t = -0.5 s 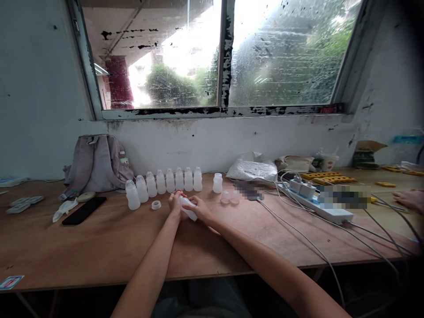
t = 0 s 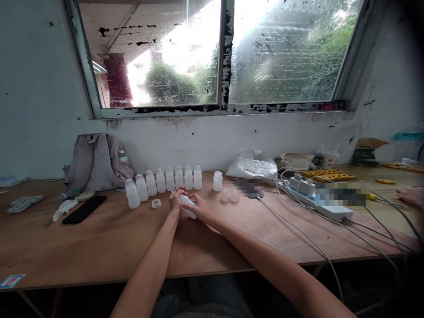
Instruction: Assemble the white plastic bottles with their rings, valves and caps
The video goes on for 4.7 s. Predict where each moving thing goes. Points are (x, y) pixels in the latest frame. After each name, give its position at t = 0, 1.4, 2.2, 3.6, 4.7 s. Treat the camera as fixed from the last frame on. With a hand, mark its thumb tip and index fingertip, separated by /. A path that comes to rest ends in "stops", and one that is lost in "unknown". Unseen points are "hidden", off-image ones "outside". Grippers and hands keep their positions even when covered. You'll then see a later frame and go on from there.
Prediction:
white plastic bottle with ring: (187, 206) (187, 198) (198, 203) (206, 204) (205, 199)
clear plastic cap: (225, 197) hidden (210, 184) (212, 192) (205, 186)
left hand: (183, 191)/(183, 188) (181, 185)/(189, 189) (208, 202)/(203, 194) (213, 210)/(210, 201) (210, 208)/(206, 197)
right hand: (183, 205)/(187, 200) (220, 193)/(216, 189) (217, 179)/(216, 180) (207, 181)/(209, 187) (199, 183)/(202, 188)

